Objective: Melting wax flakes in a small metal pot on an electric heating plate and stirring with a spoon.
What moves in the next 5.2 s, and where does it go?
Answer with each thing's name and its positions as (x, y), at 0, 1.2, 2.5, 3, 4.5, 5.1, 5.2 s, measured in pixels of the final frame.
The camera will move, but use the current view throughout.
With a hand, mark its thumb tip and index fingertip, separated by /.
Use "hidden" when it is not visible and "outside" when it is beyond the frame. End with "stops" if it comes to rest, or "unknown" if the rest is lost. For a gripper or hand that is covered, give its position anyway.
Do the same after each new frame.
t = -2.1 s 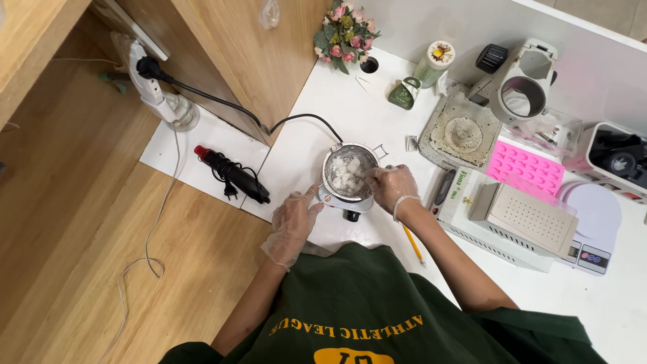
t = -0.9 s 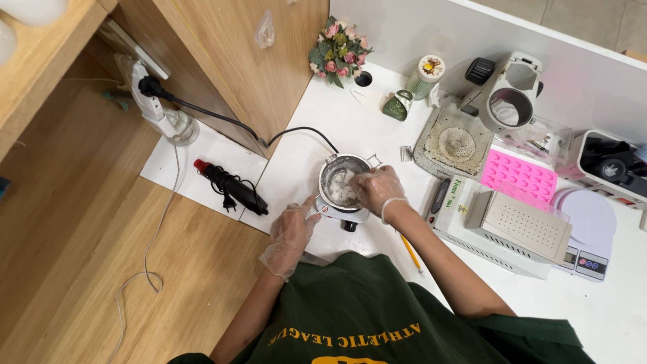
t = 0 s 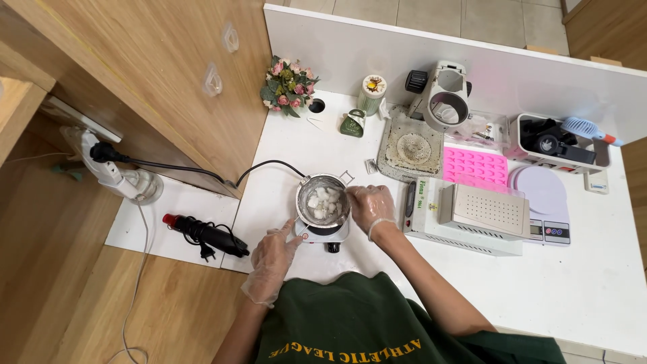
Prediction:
metal spoon: (343, 192) (336, 201) (342, 203) (340, 205) (328, 216) (338, 225) (339, 228)
right hand: (349, 195)/(347, 193) (345, 203)/(342, 200) (350, 202)/(347, 199) (348, 205)/(344, 203) (339, 217)/(336, 214) (348, 226)/(342, 224) (349, 231)/(344, 230)

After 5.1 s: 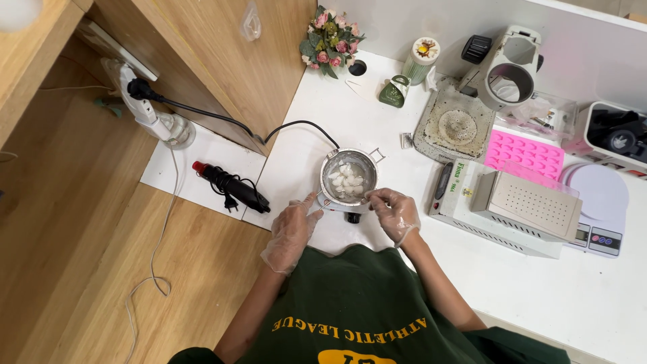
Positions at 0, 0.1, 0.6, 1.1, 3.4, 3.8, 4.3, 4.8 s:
left hand: (320, 215)/(311, 193) (320, 214)/(310, 193) (318, 217)/(310, 196) (317, 217)/(294, 190) outside outside outside outside
right hand: (372, 199)/(367, 197) (372, 204)/(367, 203) (375, 199)/(370, 197) (370, 190)/(390, 175) outside outside outside outside

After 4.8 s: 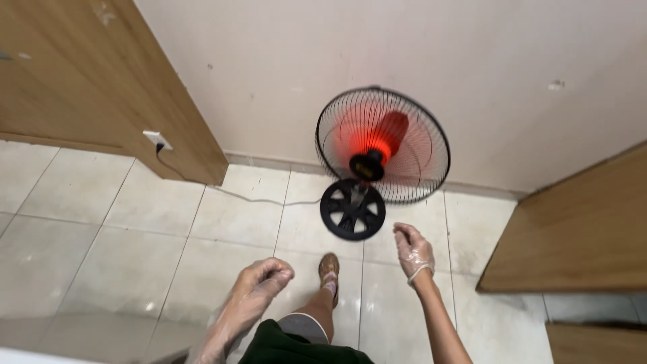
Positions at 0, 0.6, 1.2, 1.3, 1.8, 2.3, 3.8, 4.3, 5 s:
left hand: (287, 273)/(290, 278) (286, 192)/(288, 193) outside outside unknown
right hand: (397, 234)/(396, 226) (307, 200)/(301, 204) outside outside outside outside outside outside outside

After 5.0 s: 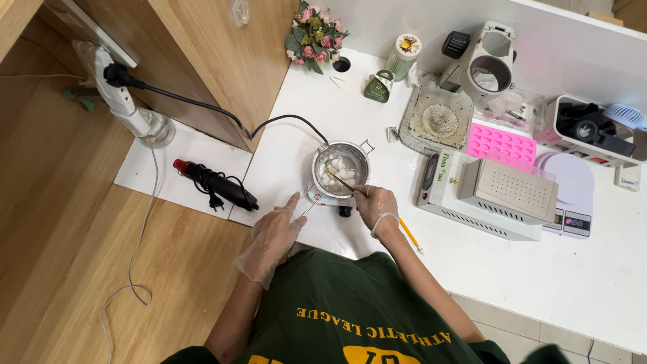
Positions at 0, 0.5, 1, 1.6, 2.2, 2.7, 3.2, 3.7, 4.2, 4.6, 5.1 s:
metal spoon: (342, 182) (347, 176) (350, 165) (346, 169) (355, 177) (355, 177) (346, 177) (351, 180) (347, 178) (347, 176) (347, 183)
right hand: (357, 192)/(356, 189) (363, 181)/(365, 176) (359, 168)/(359, 164) (356, 175)/(355, 168) (373, 183)/(374, 175) (368, 184)/(365, 175) (360, 182)/(358, 176) (363, 186)/(358, 181) (358, 187)/(355, 179) (362, 185)/(357, 177) (361, 190)/(352, 183)

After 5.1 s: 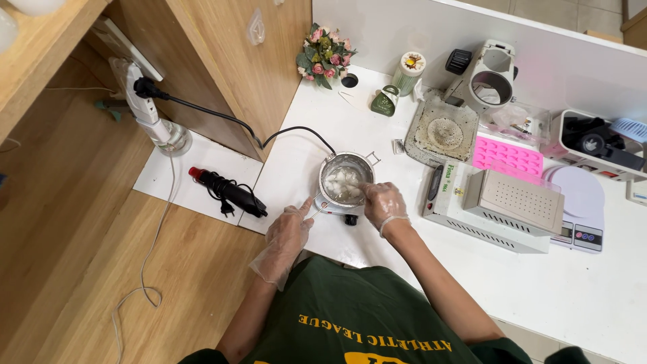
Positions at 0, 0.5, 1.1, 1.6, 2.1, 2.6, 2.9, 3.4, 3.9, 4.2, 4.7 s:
metal spoon: (354, 186) (349, 180) (357, 182) (358, 180) (368, 178) (363, 188) (362, 187) (363, 193) (366, 197) (367, 193) (373, 192)
right hand: (367, 193)/(358, 186) (367, 189)/(360, 182) (371, 187)/(363, 181) (371, 186)/(361, 177) (381, 181)/(371, 176) (381, 193)/(370, 186) (383, 189)/(373, 184) (385, 204)/(371, 190) (382, 202)/(379, 199) (383, 188)/(376, 192) (398, 196)/(385, 191)

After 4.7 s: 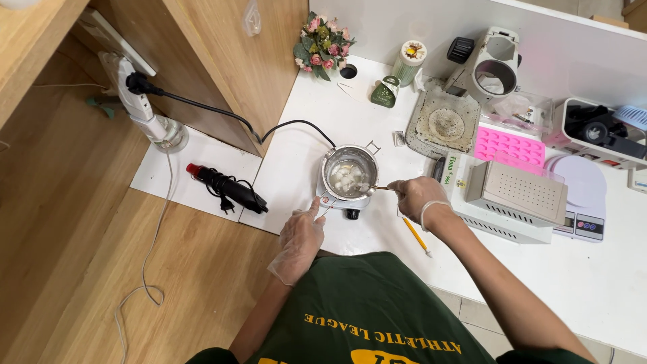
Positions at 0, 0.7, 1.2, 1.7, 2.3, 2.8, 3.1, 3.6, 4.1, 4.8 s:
metal spoon: (378, 188) (374, 179) (374, 180) (375, 179) (367, 179) (376, 174) (372, 162) (370, 160) (367, 169) (376, 186)
right hand: (403, 191)/(390, 186) (398, 176)/(387, 178) (400, 180)/(385, 176) (391, 182)/(382, 174) (387, 181)/(383, 177) (386, 178)/(383, 173) (380, 163)/(388, 171) (390, 159)/(396, 167) (392, 171)/(396, 175) (383, 177)/(389, 173)

